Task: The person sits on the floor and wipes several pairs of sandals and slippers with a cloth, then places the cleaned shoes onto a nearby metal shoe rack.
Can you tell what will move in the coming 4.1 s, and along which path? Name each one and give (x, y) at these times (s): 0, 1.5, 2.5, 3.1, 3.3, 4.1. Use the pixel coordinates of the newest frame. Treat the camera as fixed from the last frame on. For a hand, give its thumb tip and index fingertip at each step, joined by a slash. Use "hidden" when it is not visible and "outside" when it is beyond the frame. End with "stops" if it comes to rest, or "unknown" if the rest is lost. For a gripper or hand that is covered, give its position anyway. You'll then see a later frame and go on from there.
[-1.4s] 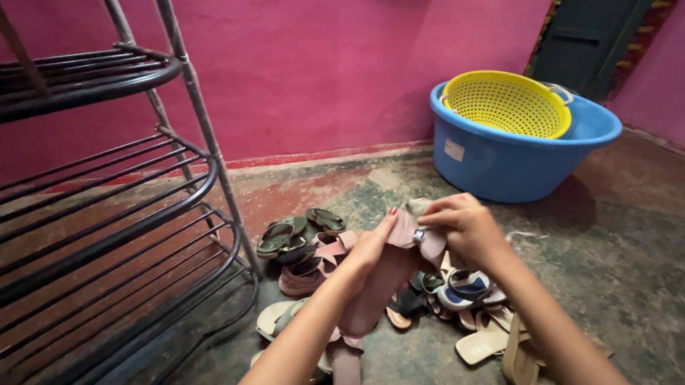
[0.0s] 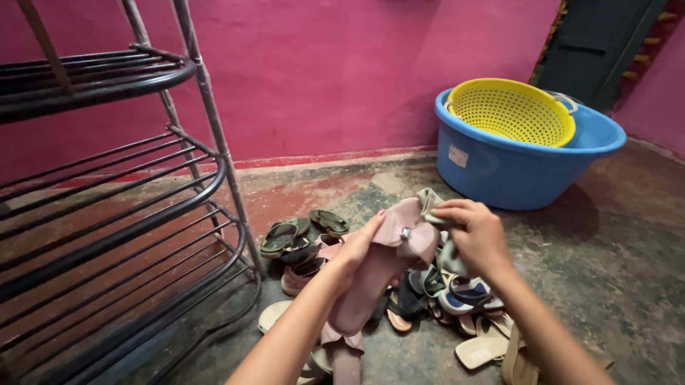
pink slide sandal with bow: (379, 265) (379, 262) (379, 265) (371, 250) (377, 256) (380, 268)
pale green wiping cloth: (442, 230) (419, 230) (368, 231) (368, 249) (395, 226) (379, 231)
left hand: (381, 211)/(408, 240) (351, 207)/(390, 220) (368, 200)/(404, 212) (339, 191)/(380, 199) (355, 199)/(393, 208) (365, 217)/(402, 225)
right hand: (456, 230)/(436, 211) (420, 222)/(420, 199) (385, 256)/(364, 235) (384, 279)/(360, 257) (414, 252)/(387, 229) (393, 264)/(369, 239)

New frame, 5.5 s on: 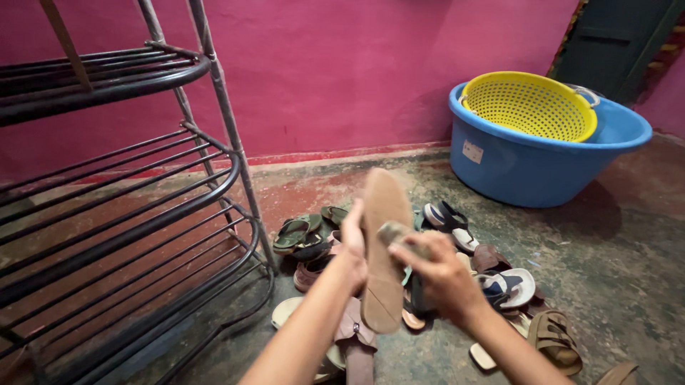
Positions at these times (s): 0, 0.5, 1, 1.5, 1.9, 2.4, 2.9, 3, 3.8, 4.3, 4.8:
pink slide sandal with bow: (384, 251) (392, 259) (406, 256) (383, 235) (378, 232) (360, 224) (361, 222) (347, 216) (364, 229) (365, 230) (390, 229)
pale green wiping cloth: (400, 240) (394, 258) (407, 242) (409, 255) (409, 246) (406, 262) (408, 261) (400, 257) (424, 255) (427, 252) (441, 281)
left hand: (356, 200)/(396, 206) (367, 207)/(401, 214) (384, 210)/(391, 207) (354, 202)/(392, 214) (348, 202)/(382, 207) (328, 197)/(370, 202) (333, 196)/(364, 205) (324, 198)/(352, 206) (345, 212)/(368, 220) (343, 215)/(371, 219) (360, 206)/(404, 210)
right hand: (426, 268)/(392, 247) (405, 285)/(379, 267) (424, 269)/(395, 249) (440, 276)/(403, 260) (434, 273)/(403, 250) (417, 280)/(396, 257) (416, 282)/(397, 254) (419, 294)/(389, 259) (440, 291)/(415, 267) (442, 293)/(420, 269) (455, 275)/(439, 237)

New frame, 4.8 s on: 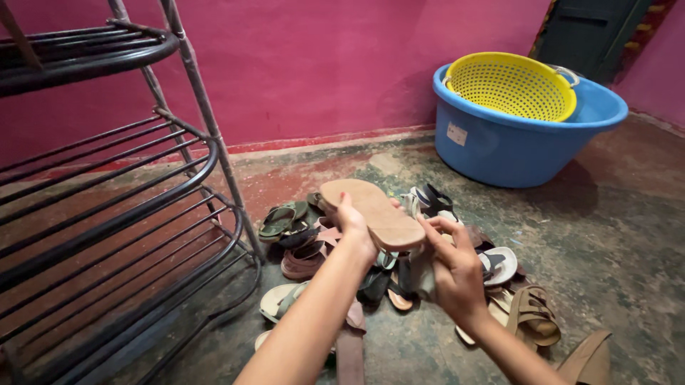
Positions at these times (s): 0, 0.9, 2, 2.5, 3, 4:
pink slide sandal with bow: (374, 213) (305, 139) (143, 108) (128, 132) (113, 171) (114, 171)
pale green wiping cloth: (424, 262) (388, 187) (270, 99) (256, 118) (236, 144) (343, 151)
left hand: (342, 191)/(387, 194) (342, 154)/(290, 120) (152, 108)/(168, 93) (134, 130)/(148, 128) (97, 165)/(92, 175) (312, 111)/(319, 116)
right hand: (438, 255)/(421, 218) (371, 160)/(351, 144) (251, 79)/(232, 61) (237, 102)/(218, 87) (221, 131)/(206, 123) (316, 128)/(305, 96)

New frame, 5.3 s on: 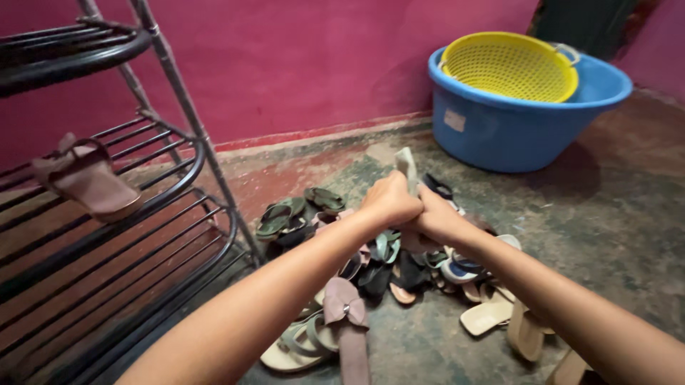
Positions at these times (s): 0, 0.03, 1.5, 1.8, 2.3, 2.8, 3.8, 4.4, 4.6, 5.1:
pink slide sandal with bow: (349, 332) (349, 332) (331, 277) (354, 252) (357, 251) (361, 218) (354, 215) (343, 232) (336, 245) (361, 217)
pale green wiping cloth: (409, 187) (407, 187) (354, 239) (384, 200) (398, 185) (441, 171) (406, 180) (397, 171) (373, 166) (434, 177)
left hand: (414, 200)/(399, 193) (411, 205)/(397, 199) (333, 246)/(326, 221) (367, 237)/(349, 152) (379, 243)/(373, 189) (353, 217)/(363, 193) (348, 205)/(355, 184) (341, 203)/(351, 179) (341, 199)/(348, 179) (351, 195)/(359, 164)
right hand: (394, 218)/(403, 202) (394, 222)/(401, 210) (349, 260)/(335, 234) (375, 216)/(374, 183) (388, 205)/(380, 189) (439, 169)/(437, 148) (408, 173)/(385, 148) (404, 170)/(382, 142) (394, 180)/(367, 158) (413, 165)/(406, 160)

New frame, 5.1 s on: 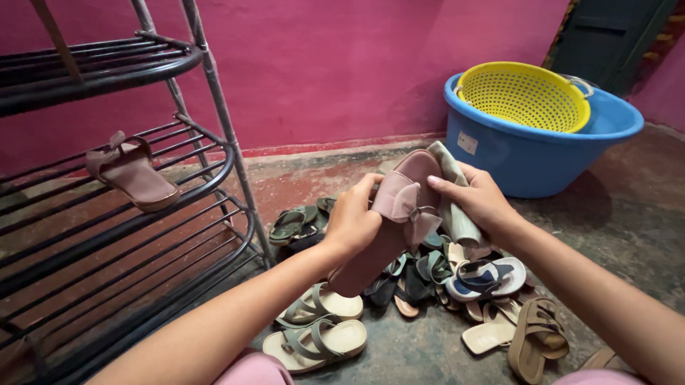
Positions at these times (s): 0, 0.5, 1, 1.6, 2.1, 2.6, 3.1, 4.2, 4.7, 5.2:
pink slide sandal with bow: (389, 225) (411, 242) (399, 235) (396, 237) (404, 228) (398, 239) (403, 232) (427, 221) (425, 211) (426, 208)
pale green wiping cloth: (455, 196) (444, 199) (423, 192) (408, 181) (450, 207) (398, 201) (401, 198) (498, 206) (517, 194) (524, 195)
left hand: (374, 206)/(384, 178) (412, 210)/(415, 212) (386, 203)/(389, 196) (387, 207)/(389, 196) (398, 206)/(402, 198) (400, 216)/(400, 216) (405, 212)/(407, 211) (427, 237)/(425, 234) (414, 225)/(418, 214) (414, 221)/(418, 217)
right hand: (435, 183)/(429, 177) (427, 197)/(422, 175) (430, 199)/(408, 176) (430, 193)/(397, 168) (428, 203)/(416, 194) (419, 224)/(386, 197) (427, 225)/(394, 193) (470, 209)/(454, 195) (496, 195)/(470, 178) (503, 196)/(479, 165)

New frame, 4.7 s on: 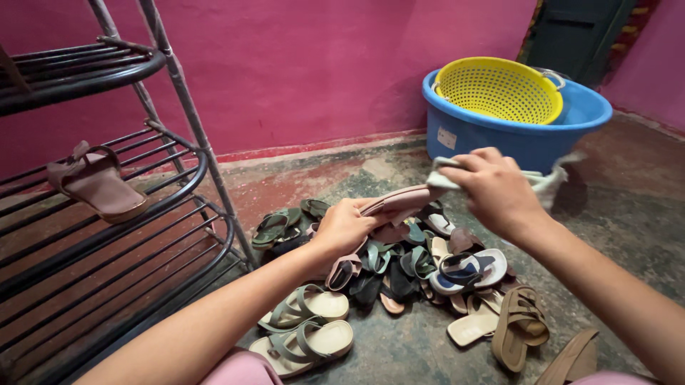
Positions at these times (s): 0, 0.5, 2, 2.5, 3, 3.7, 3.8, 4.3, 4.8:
pink slide sandal with bow: (399, 203) (401, 201) (372, 232) (370, 228) (378, 251) (392, 250) (391, 248) (384, 253) (388, 240)
pale green wiping cloth: (487, 182) (494, 182) (436, 194) (427, 177) (420, 179) (442, 187) (439, 184) (398, 189) (454, 198)
left hand: (388, 218)/(393, 207) (389, 214)/(393, 210) (404, 217)/(402, 206) (396, 207)/(394, 198) (407, 204)/(402, 213) (399, 188)/(409, 206) (394, 185)/(406, 201) (375, 181)/(392, 197) (393, 169)/(390, 193)
right hand: (467, 184)/(441, 169) (474, 185)/(450, 155) (435, 192)/(410, 160) (437, 183)/(408, 154) (439, 189)/(400, 169) (438, 182)/(413, 160) (444, 181)/(421, 148) (413, 205)/(383, 166) (442, 197)/(427, 180)

